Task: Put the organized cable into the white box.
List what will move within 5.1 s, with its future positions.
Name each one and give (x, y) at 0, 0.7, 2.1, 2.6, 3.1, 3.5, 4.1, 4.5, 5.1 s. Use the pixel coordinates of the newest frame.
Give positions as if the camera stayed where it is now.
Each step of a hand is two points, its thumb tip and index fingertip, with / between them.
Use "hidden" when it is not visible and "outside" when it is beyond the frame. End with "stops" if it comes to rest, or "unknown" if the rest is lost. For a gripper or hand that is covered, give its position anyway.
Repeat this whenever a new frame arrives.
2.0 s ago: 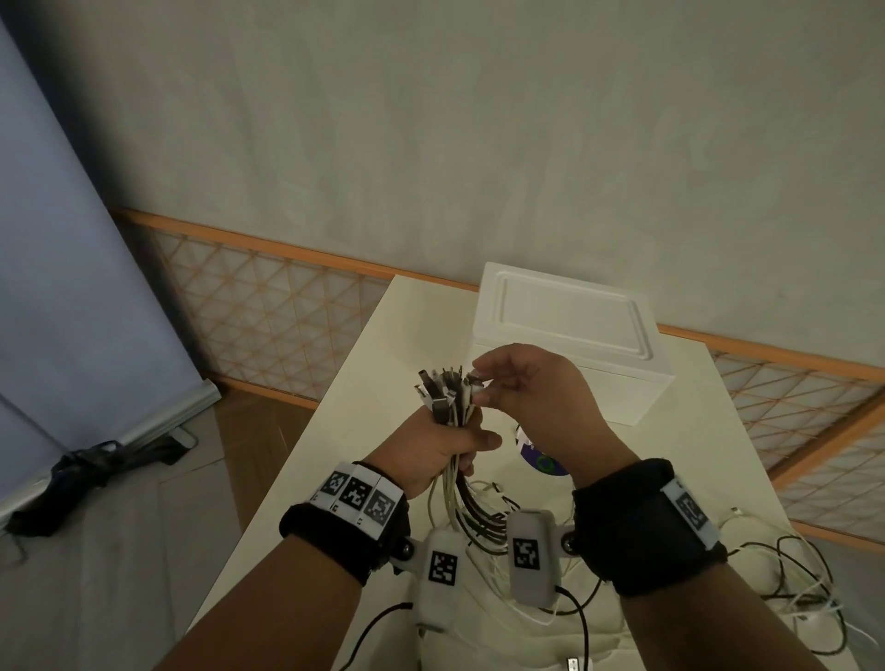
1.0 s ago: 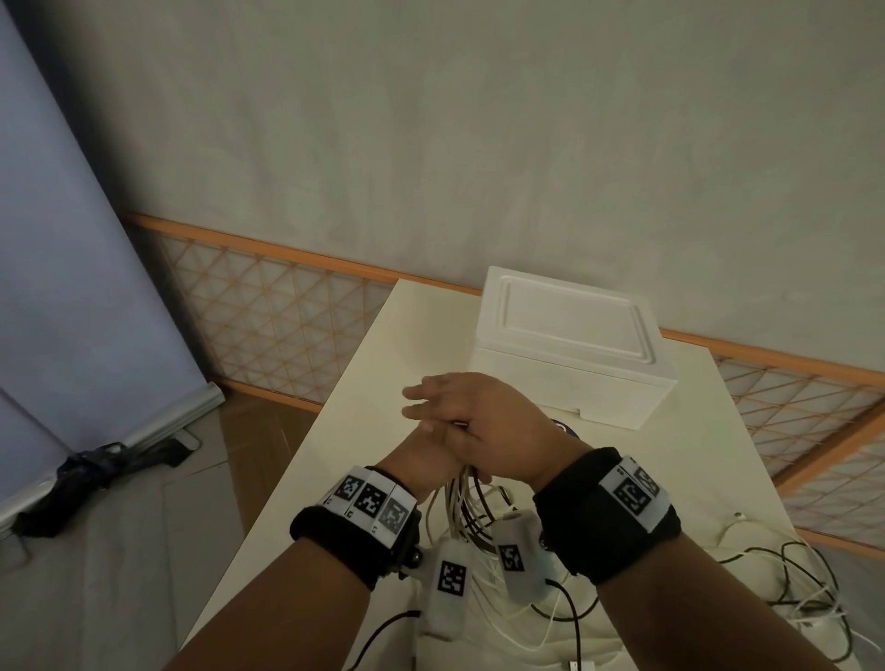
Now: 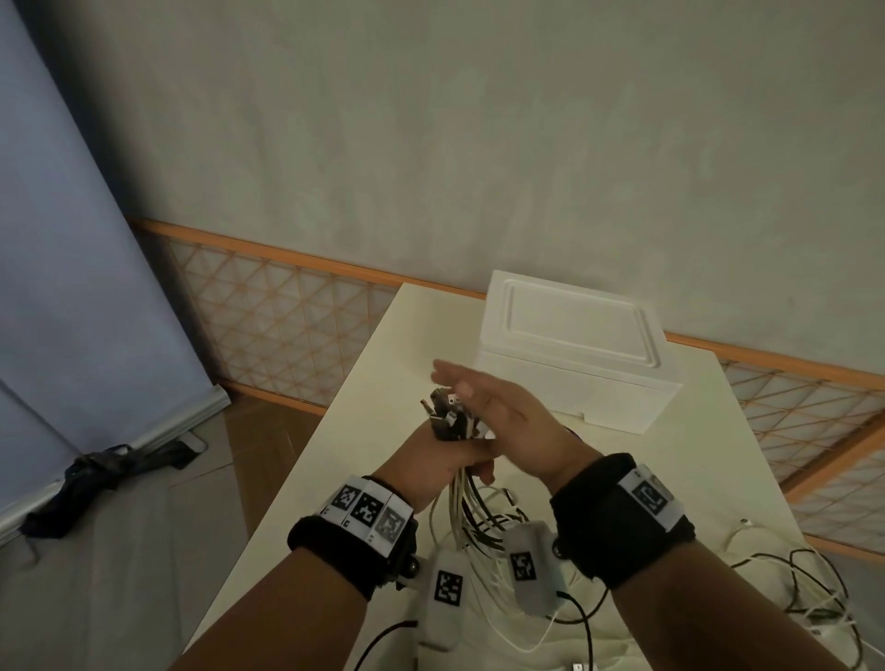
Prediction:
bundle of black and white USB cables: (459, 473) (457, 473) (463, 491) (455, 461) (436, 402) (443, 421) (441, 413) (450, 420) (454, 418)
left hand: (506, 447)/(507, 451) (488, 435)/(484, 435) (482, 459)/(483, 474) (495, 420)/(495, 404) (479, 417)/(473, 387) (431, 352)/(453, 352) (419, 348)/(468, 370) (455, 372)/(466, 363) (453, 363)/(461, 386)
right hand: (455, 382)/(434, 363) (469, 399)/(454, 394) (419, 414)/(423, 415) (452, 428)/(458, 341) (433, 435)/(418, 408) (436, 439)/(453, 443) (444, 425)/(449, 429) (440, 420)/(442, 425) (438, 426)/(441, 429)

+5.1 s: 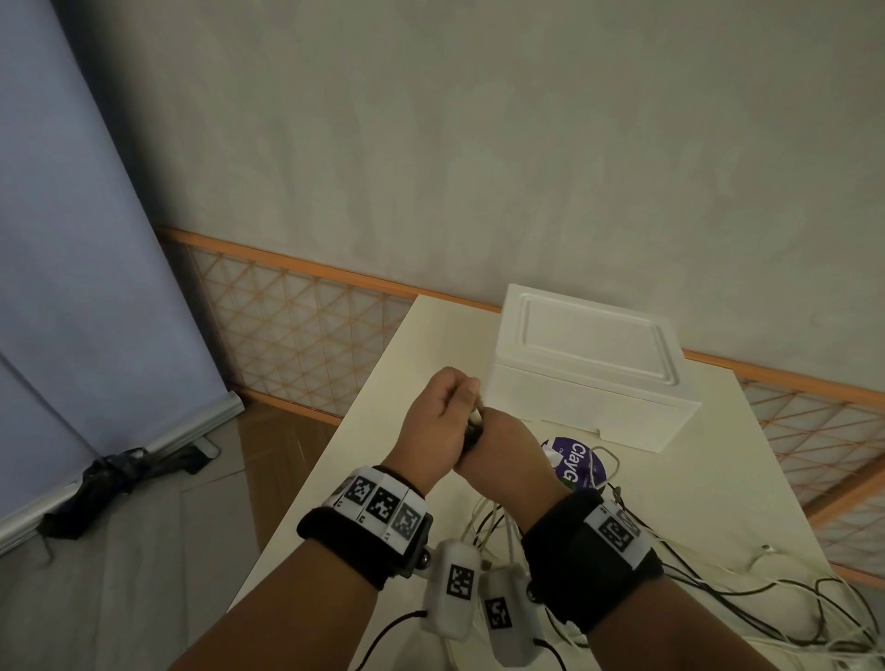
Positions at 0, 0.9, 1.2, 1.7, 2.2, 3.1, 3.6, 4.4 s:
bundle of black and white USB cables: (473, 432) (463, 427) (465, 428) (480, 420) (483, 417) (480, 417) (481, 424) (470, 418)
left hand: (473, 376)/(480, 400) (449, 370)/(484, 389) (464, 377)/(490, 385) (440, 389)/(456, 384) (467, 428)/(465, 419) (447, 406)/(455, 402) (479, 387)/(501, 399) (471, 379)/(466, 346)
right hand: (456, 438)/(459, 442) (457, 458)/(464, 451) (449, 464)/(458, 445) (460, 460)/(475, 446) (456, 457)/(464, 447) (449, 431)/(456, 429) (453, 427)/(447, 428) (461, 436)/(460, 435)

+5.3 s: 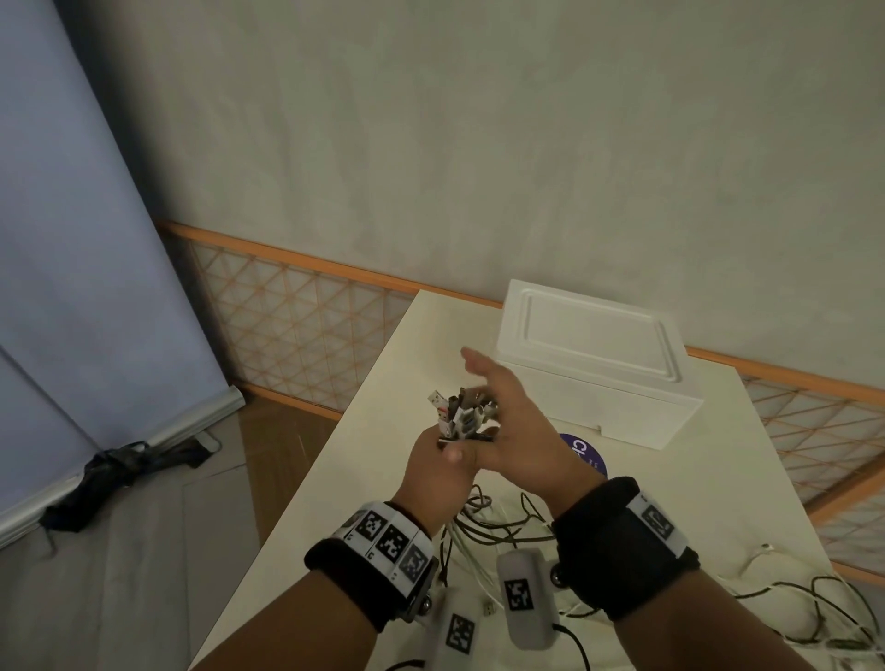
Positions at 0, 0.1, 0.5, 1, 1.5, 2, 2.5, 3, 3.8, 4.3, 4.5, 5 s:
bundle of black and white USB cables: (466, 426) (458, 431) (455, 433) (447, 433) (447, 439) (448, 436) (462, 497) (460, 488) (468, 475) (438, 429) (462, 442) (452, 416)
left hand: (477, 434)/(493, 446) (476, 434)/(487, 447) (467, 437)/(474, 453) (465, 437)/(466, 452) (469, 444)/(476, 435) (477, 452)/(477, 471) (481, 438)/(483, 448) (472, 416)/(482, 421) (479, 397)/(492, 418) (401, 333)/(402, 349) (352, 329)/(356, 354) (460, 368)/(480, 384)
right hand: (439, 453)/(458, 351) (451, 408)/(460, 346) (461, 416)/(463, 401) (451, 410)/(452, 412) (453, 453)/(437, 448) (434, 408)/(430, 399) (426, 394)/(409, 380) (422, 392)/(419, 401) (415, 376)/(402, 371) (515, 519)/(509, 501) (638, 541)/(637, 525) (447, 430)/(446, 409)

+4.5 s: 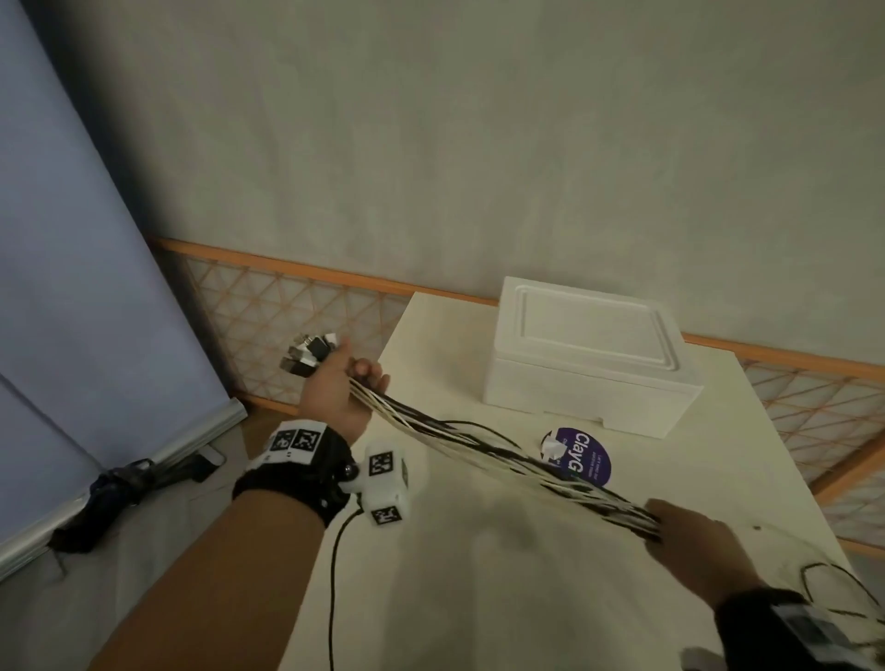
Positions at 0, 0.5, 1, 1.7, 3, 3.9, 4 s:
bundle of black and white USB cables: (463, 443) (451, 417) (459, 429) (462, 454) (447, 435) (466, 486) (465, 486)
left hand: (346, 336)/(352, 360) (456, 369)/(477, 384) (476, 403)/(493, 403) (468, 381)/(496, 397) (412, 363)/(422, 390) (481, 413)/(474, 420) (476, 413)/(475, 420)
right hand: (644, 532)/(642, 515) (446, 432)/(445, 411) (459, 440)/(444, 424) (464, 414)/(449, 408) (471, 448)/(474, 472) (398, 388)/(436, 384) (398, 388)/(416, 377)

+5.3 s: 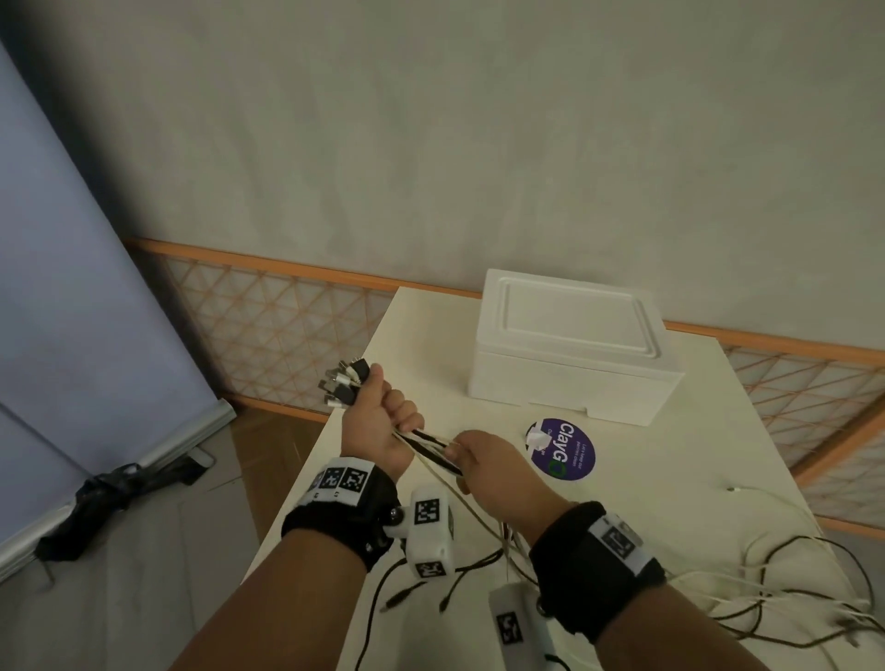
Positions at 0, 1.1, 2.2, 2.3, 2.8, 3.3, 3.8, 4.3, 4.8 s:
bundle of black and white USB cables: (423, 447) (423, 441) (468, 459) (466, 460) (466, 473) (455, 481) (446, 449) (463, 440) (484, 475)
left hand: (381, 366)/(380, 402) (393, 381)/(397, 416) (420, 363)/(419, 402) (393, 358)/(392, 394) (381, 386)/(385, 424) (429, 407)/(437, 445) (436, 392)/(469, 397) (450, 390)/(482, 413) (480, 400)/(478, 419)
right hand: (446, 442)/(456, 471) (426, 437)/(443, 451) (468, 483)/(490, 498) (494, 509)/(510, 505) (540, 530)/(545, 431) (465, 481)/(466, 477) (456, 457)/(445, 423) (469, 442)/(453, 429) (491, 411)/(484, 377)

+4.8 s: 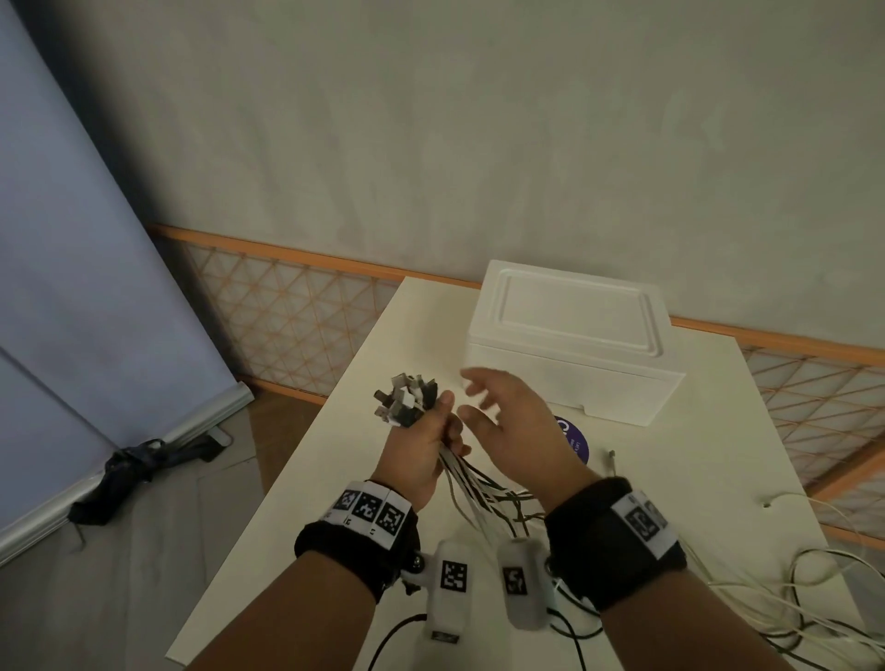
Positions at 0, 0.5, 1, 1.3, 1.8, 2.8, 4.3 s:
bundle of black and white USB cables: (454, 468) (455, 472) (452, 476) (454, 477) (458, 472) (457, 440) (446, 470)
left hand: (454, 393)/(452, 411) (471, 426)/(469, 430) (473, 423)/(470, 429) (477, 424)/(473, 431) (480, 430)/(475, 434) (470, 419)/(467, 384) (472, 440)/(470, 436)
right hand: (462, 404)/(458, 369) (442, 398)/(433, 377) (449, 403)/(448, 394) (451, 397)/(436, 390) (463, 404)/(446, 388) (448, 468)/(442, 422) (406, 388)/(386, 366)

